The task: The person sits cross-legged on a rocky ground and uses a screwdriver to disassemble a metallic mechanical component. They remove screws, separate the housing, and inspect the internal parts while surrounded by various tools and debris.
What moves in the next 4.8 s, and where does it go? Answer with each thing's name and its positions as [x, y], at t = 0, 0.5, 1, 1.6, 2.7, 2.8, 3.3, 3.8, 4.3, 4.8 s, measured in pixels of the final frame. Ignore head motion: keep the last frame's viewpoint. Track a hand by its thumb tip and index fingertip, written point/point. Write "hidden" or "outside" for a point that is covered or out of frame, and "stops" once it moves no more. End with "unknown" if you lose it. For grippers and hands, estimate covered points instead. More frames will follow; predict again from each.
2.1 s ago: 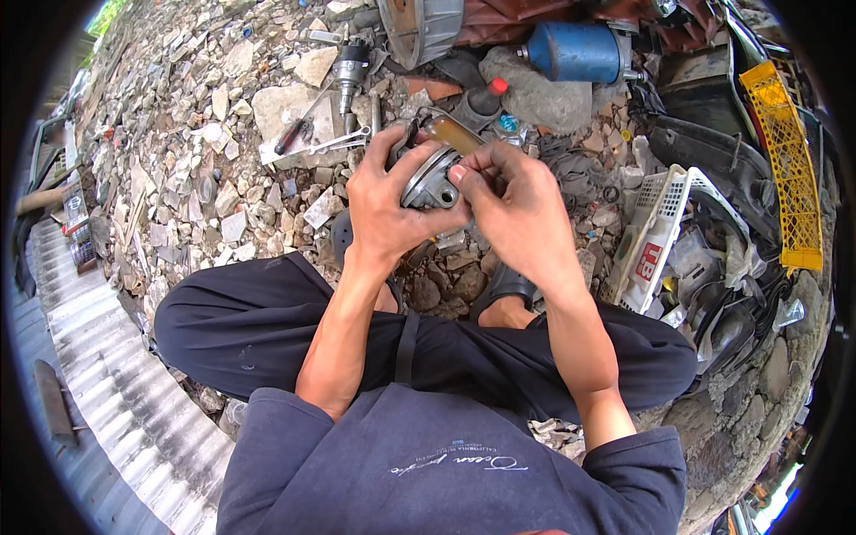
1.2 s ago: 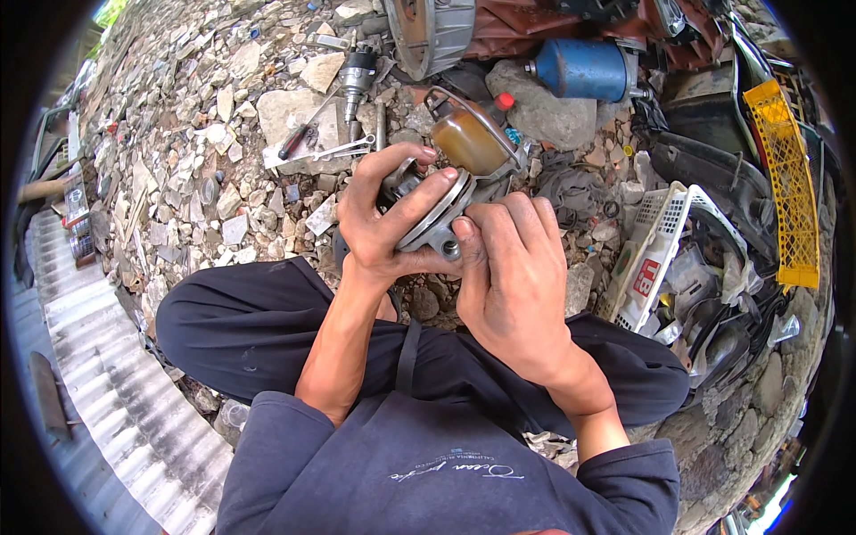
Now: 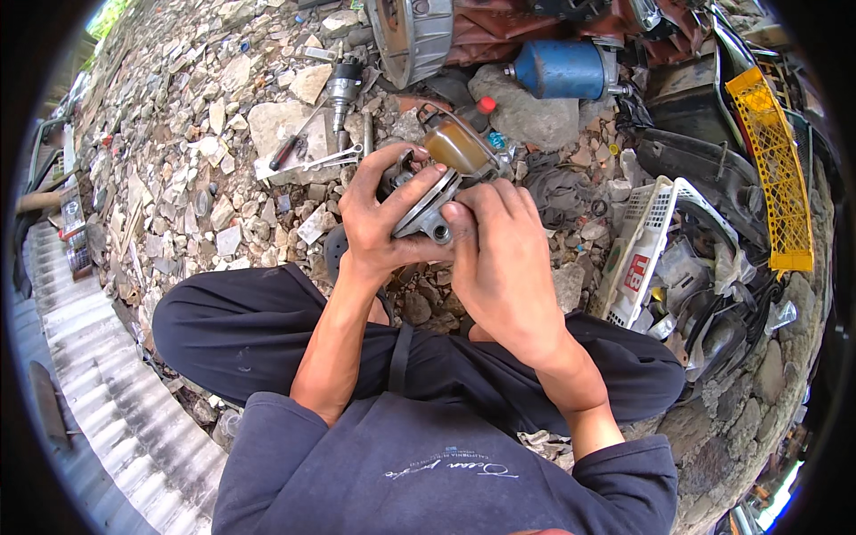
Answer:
metal fuel pump with amber glass bowl: [436, 185] [439, 185] [443, 191] [446, 200] [452, 229] [453, 229] [452, 216] [450, 188] [451, 183] [452, 180]
left hand: [459, 216]/[443, 166] [461, 221]/[446, 165] [466, 222]/[441, 164] [460, 244]/[422, 166] [457, 291]/[447, 199] [456, 289]/[448, 201] [452, 261]/[442, 179] [468, 240]/[459, 166] [473, 233]/[460, 164] [473, 223]/[461, 161]
right hand: [454, 221]/[467, 211] [459, 215]/[467, 212] [446, 226]/[468, 222] [450, 241]/[518, 183] [499, 247]/[513, 143] [501, 244]/[510, 141] [509, 231]/[504, 130] [473, 233]/[487, 212] [466, 218]/[484, 204] [471, 212]/[481, 210]

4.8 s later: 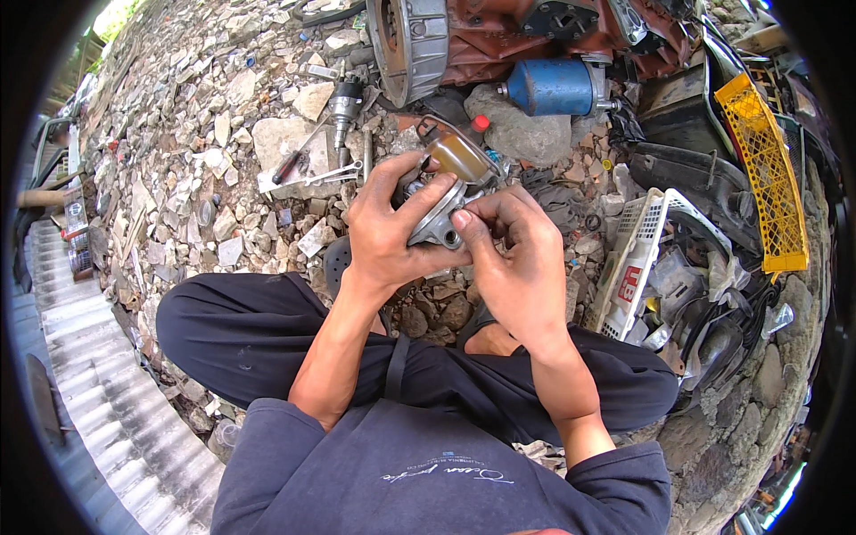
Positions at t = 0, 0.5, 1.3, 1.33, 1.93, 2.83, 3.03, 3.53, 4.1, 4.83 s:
metal fuel pump with amber glass bowl: [444, 191] [442, 190] [442, 192] [443, 194] [391, 177] [461, 166] [466, 174] [457, 179] [458, 177] [446, 173]
screwdriver with black and yellow handle: hidden hidden hidden hidden [415, 271] [555, 207] [549, 233] [536, 243] [539, 240] [526, 235]
left hand: [464, 233]/[452, 174] [458, 235]/[443, 172] [454, 229]/[443, 177] [454, 228]/[443, 177] [393, 175]/[379, 162] [463, 171]/[451, 147] [472, 181]/[460, 154] [472, 197]/[457, 161] [472, 194]/[458, 159] [461, 194]/[445, 154]
right hand: [462, 221]/[471, 219] [463, 218]/[474, 214] [462, 209]/[467, 213] [462, 208]/[467, 212] [432, 252]/[447, 273] [550, 232]/[550, 197] [549, 258]/[553, 216] [542, 262]/[543, 227] [544, 259]/[544, 225] [529, 255]/[553, 228]

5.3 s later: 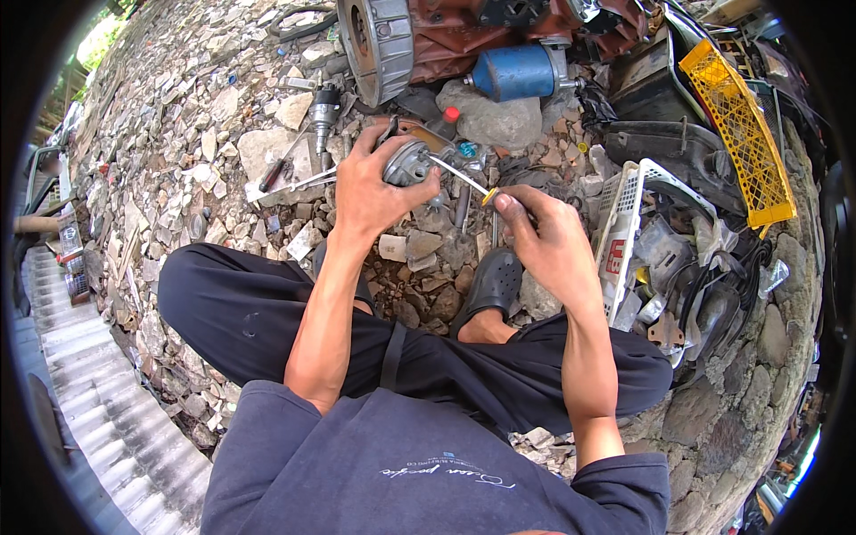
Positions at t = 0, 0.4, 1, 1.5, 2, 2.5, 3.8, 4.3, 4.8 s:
metal fuel pump with amber glass bowl: [416, 155] [409, 153] [408, 158] [403, 157] [397, 155] [395, 158] [391, 154] stops
screwdriver with black and yellow handle: [490, 195] [483, 190] [478, 205] [476, 195] [468, 196] [465, 202] [463, 192] [463, 183] [460, 192]
left hand: [431, 174]/[411, 138] [422, 168]/[403, 132] [418, 177]/[407, 140] [417, 174]/[397, 139] [412, 170]/[395, 135] [408, 175]/[393, 138] [401, 168]/[387, 130] stops
right hand: [499, 205]/[504, 206] [492, 200]/[500, 199] [486, 211]/[486, 216] [482, 219]/[488, 190] [479, 217]/[483, 185] [476, 225]/[482, 200] [476, 216]/[478, 191] [475, 210]/[482, 182] [475, 215]/[485, 195]

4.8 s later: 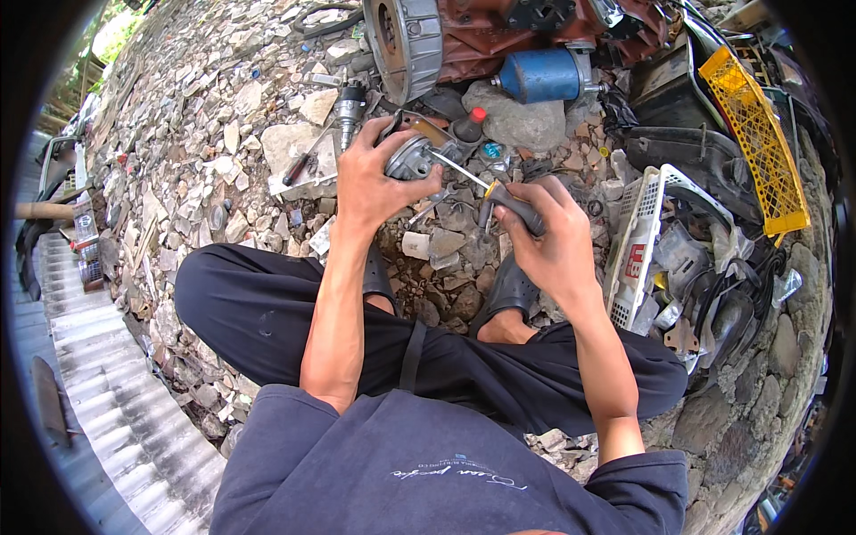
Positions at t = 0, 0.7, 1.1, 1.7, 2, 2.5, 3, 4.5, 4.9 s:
right hand: [504, 213]/[514, 194] [498, 210]/[504, 198] [501, 213]/[506, 187] [502, 217]/[509, 193] [494, 215]/[497, 209] [495, 212]/[493, 213] [501, 211]/[506, 189] [494, 212]/[498, 209] [496, 216]/[500, 192]

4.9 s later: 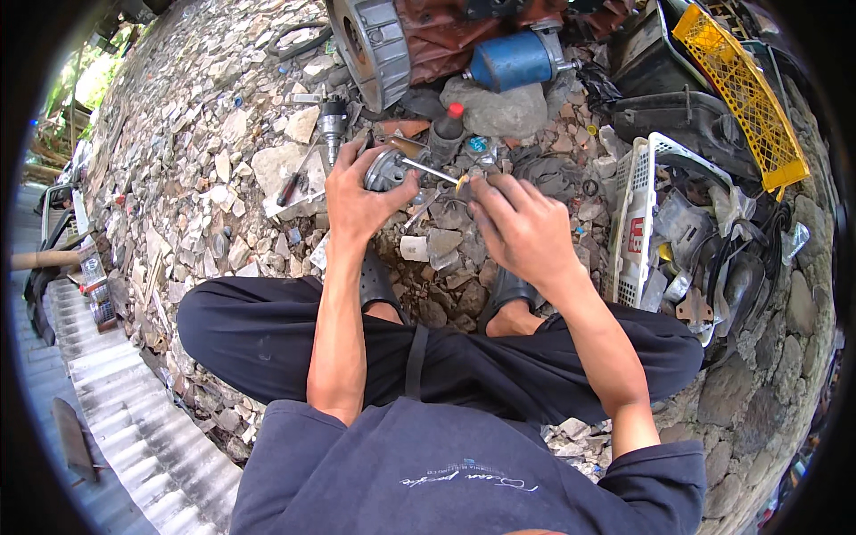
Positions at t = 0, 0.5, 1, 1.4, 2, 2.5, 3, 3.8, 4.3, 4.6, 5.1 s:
metal fuel pump with amber glass bowl: [393, 165] [393, 160] [394, 167] [393, 171] [394, 185] stops
screwdriver with black and yellow handle: [463, 183] [463, 183] [465, 191] [461, 188] [458, 205] [466, 194] [466, 190] [465, 192] stops
left hand: [408, 176]/[386, 148] [408, 169]/[383, 140] [413, 180]/[387, 149] [411, 182]/[386, 153] [410, 199]/[388, 168] [409, 194]/[384, 168] stops
right hand: [480, 208]/[480, 183] [482, 215]/[482, 178] [481, 200]/[478, 183] [475, 209]/[475, 179] [466, 208]/[467, 211] [471, 196]/[481, 200] [470, 194]/[480, 194] [469, 196]/[479, 195] [468, 196]/[478, 196] [468, 196]/[478, 195] [470, 209]/[476, 185]

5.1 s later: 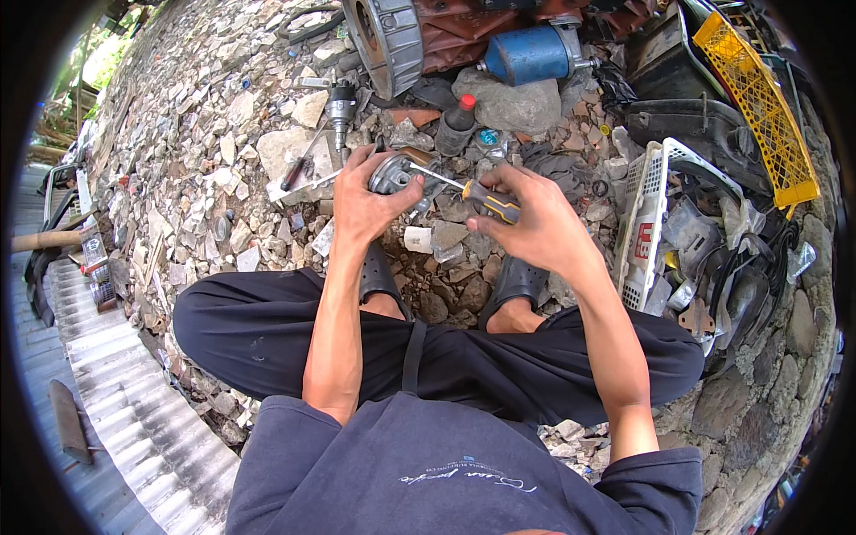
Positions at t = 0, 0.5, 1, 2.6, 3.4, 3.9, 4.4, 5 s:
metal fuel pump with amber glass bowl: [400, 173] [397, 171] [398, 170] [400, 173] [398, 173] [408, 174] [396, 119] [471, 26]
screwdriver with black and yellow handle: [467, 190] [458, 175] [465, 177] [466, 175] [466, 178] [471, 183] [530, 146] [511, 185]
left hand: [419, 182]/[391, 156] [411, 176]/[386, 154] [412, 175]/[387, 153] [417, 179]/[391, 157] [414, 178]/[389, 157] [416, 181]/[402, 154] [388, 102]/[388, 111] [399, 2]/[461, 6]
right hand: [476, 206]/[484, 180] [474, 194]/[479, 167] [480, 199]/[483, 171] [484, 196]/[485, 168] [482, 198]/[486, 170] [478, 198]/[486, 186] [531, 162]/[537, 154] [506, 187]/[506, 184]

